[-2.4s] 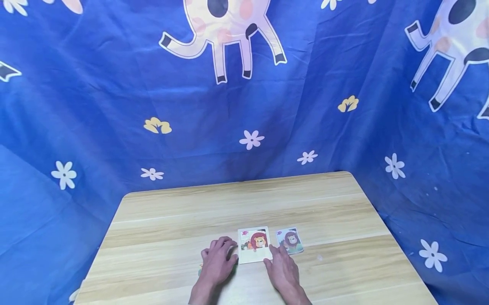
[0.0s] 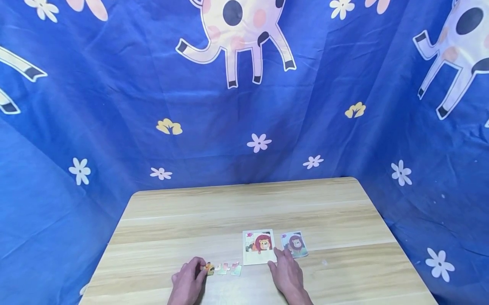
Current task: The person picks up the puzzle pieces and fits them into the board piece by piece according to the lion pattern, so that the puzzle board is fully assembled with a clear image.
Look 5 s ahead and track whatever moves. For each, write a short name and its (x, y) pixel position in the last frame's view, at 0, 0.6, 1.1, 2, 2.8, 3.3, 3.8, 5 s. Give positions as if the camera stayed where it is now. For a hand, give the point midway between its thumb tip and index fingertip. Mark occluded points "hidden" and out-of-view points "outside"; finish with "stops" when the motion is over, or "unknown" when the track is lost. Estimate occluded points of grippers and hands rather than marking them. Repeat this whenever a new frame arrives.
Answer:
orange lion cub puzzle piece: (209, 269) (233, 260) (251, 256) stops
left hand: (193, 270) (216, 262) (234, 258) (234, 256) (238, 256) stops

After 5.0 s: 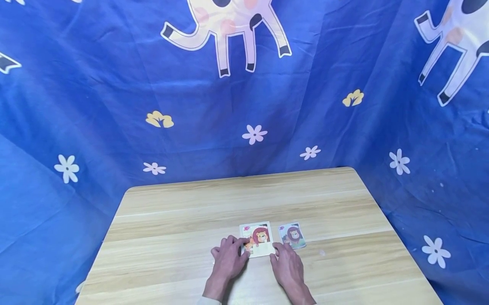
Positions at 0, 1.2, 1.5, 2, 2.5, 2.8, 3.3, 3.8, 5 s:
left hand: (236, 248) (235, 247) (235, 247) (232, 247) (231, 248) (232, 245) (233, 246) (233, 249) (219, 251)

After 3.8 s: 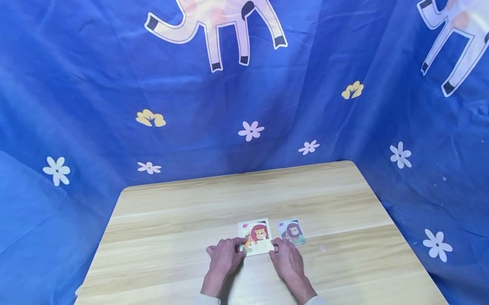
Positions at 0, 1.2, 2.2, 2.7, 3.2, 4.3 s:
orange and green puzzle piece: hidden hidden (219, 261) (219, 262) (223, 260) (256, 252)
left hand: (232, 248) (217, 251) (202, 263) (201, 265) (204, 261) (238, 254)

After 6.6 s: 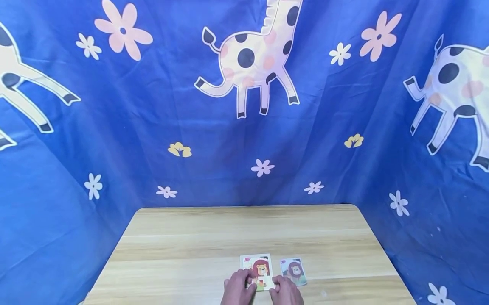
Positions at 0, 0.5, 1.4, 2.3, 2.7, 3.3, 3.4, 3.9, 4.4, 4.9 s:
green and red corner puzzle piece: (237, 294) (237, 294) (237, 294) (237, 294) (237, 294) (235, 293) (236, 293) (239, 294) (246, 294) (254, 285)
left hand: (242, 284) (244, 287) (244, 284) (232, 287) (226, 294) (224, 296) (224, 296) (228, 297) (233, 293) (240, 284)

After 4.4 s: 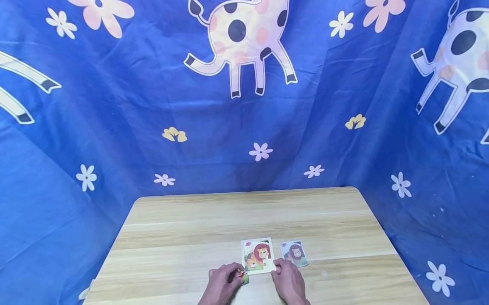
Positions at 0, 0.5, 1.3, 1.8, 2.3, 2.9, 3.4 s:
green and red corner puzzle piece: (244, 277) (252, 269) (262, 264) (267, 262) (269, 262) (269, 262) hidden
left hand: (232, 276) (239, 268) (249, 263) (253, 260) stops

